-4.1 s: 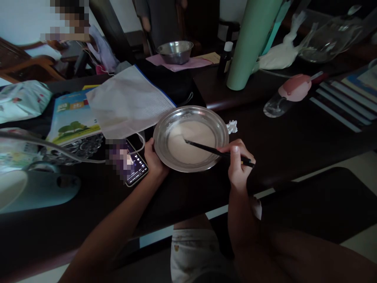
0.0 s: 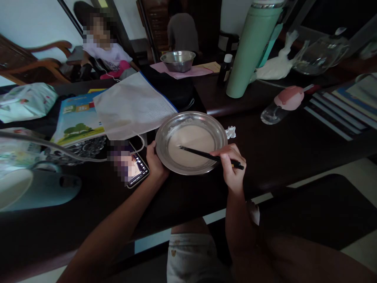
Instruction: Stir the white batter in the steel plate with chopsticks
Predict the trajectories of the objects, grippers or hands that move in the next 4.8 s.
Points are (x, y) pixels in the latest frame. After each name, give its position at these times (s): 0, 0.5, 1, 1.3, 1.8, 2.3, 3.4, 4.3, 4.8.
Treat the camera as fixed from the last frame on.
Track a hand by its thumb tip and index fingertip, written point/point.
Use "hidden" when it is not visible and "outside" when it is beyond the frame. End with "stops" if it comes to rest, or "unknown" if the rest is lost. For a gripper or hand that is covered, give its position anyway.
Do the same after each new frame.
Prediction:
pair of black chopsticks: (212, 157) (218, 157) (211, 157) (212, 158) (217, 157) (212, 158) (212, 156) (221, 158) (213, 156)
right hand: (222, 153)/(211, 160) (229, 151)/(215, 159) (221, 152)/(211, 160) (223, 152)/(212, 161) (227, 151)/(215, 158) (223, 152)/(212, 160) (222, 152)/(212, 159) (234, 150)/(218, 158) (222, 151)/(212, 159)

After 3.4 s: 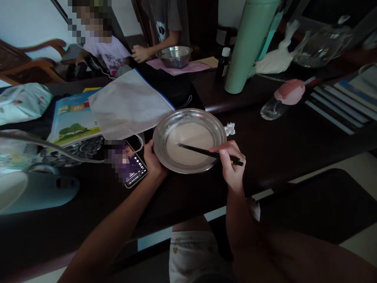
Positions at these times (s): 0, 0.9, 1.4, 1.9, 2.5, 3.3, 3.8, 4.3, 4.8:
pair of black chopsticks: (211, 154) (219, 156) (211, 154) (217, 153) (213, 152) (217, 155) (211, 155) (214, 151) (215, 155)
right hand: (221, 149)/(210, 157) (233, 147)/(217, 155) (221, 148)/(211, 156) (229, 146)/(216, 155) (223, 148)/(212, 156) (226, 148)/(214, 156) (223, 149)/(211, 157) (222, 148)/(211, 154) (226, 148)/(213, 156)

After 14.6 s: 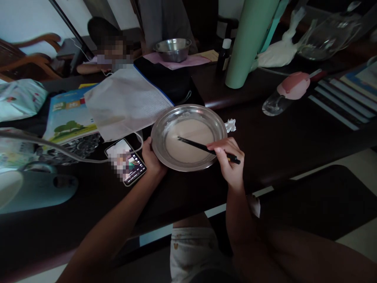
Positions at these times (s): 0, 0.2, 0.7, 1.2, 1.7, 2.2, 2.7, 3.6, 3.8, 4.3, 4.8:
pair of black chopsticks: (209, 150) (216, 154) (211, 152) (217, 148) (220, 153) (211, 152) (215, 148) (213, 155) (216, 149) (216, 154) (211, 151)
right hand: (217, 146)/(208, 154) (228, 146)/(214, 156) (221, 146)/(211, 155) (227, 144)/(215, 152) (235, 144)/(219, 154) (223, 145)/(212, 155) (225, 145)/(214, 153) (227, 145)/(213, 156) (227, 144)/(214, 153) (229, 145)/(215, 156) (219, 146)/(210, 155)

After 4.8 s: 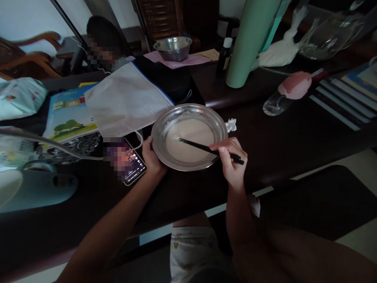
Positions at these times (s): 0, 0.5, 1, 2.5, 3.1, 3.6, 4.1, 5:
pair of black chopsticks: (211, 150) (217, 150) (214, 155) (212, 154) (218, 154) (211, 152) (218, 149) (214, 155)
right hand: (220, 146)/(211, 155) (228, 145)/(215, 154) (227, 146)/(213, 156) (224, 147)/(212, 157) (232, 145)/(216, 155) (221, 147)/(212, 157) (229, 146)/(216, 155) (230, 147)/(213, 157)

